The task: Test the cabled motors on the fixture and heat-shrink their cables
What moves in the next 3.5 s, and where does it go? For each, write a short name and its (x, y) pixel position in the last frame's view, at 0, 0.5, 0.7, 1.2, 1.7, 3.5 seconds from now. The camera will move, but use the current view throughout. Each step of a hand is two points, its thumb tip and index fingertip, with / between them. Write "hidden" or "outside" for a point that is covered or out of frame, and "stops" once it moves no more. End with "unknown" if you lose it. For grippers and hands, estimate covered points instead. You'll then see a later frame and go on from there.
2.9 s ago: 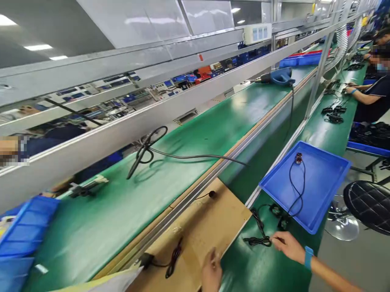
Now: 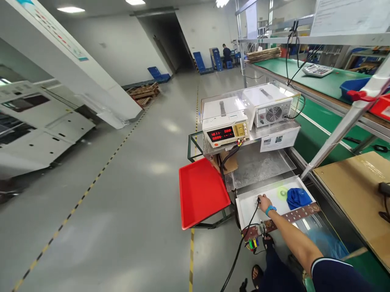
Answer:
motor with black cable: (242, 241) (262, 237) (265, 236) (273, 219) (308, 237) (308, 230)
right hand: (261, 205)/(259, 200) (262, 205)/(255, 203) (261, 205)/(257, 205) (251, 229)/(256, 237) (282, 263)/(278, 261) (259, 206)/(257, 200)

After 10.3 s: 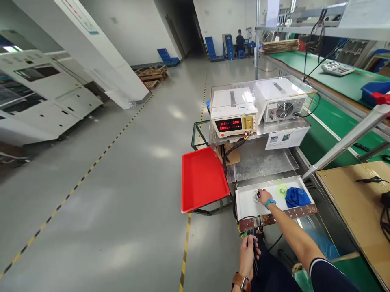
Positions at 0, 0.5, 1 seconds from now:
motor with black cable: (274, 243) (281, 237) (280, 234)
left hand: (252, 234)/(256, 240) (264, 230)/(265, 237) (265, 234)/(265, 242)

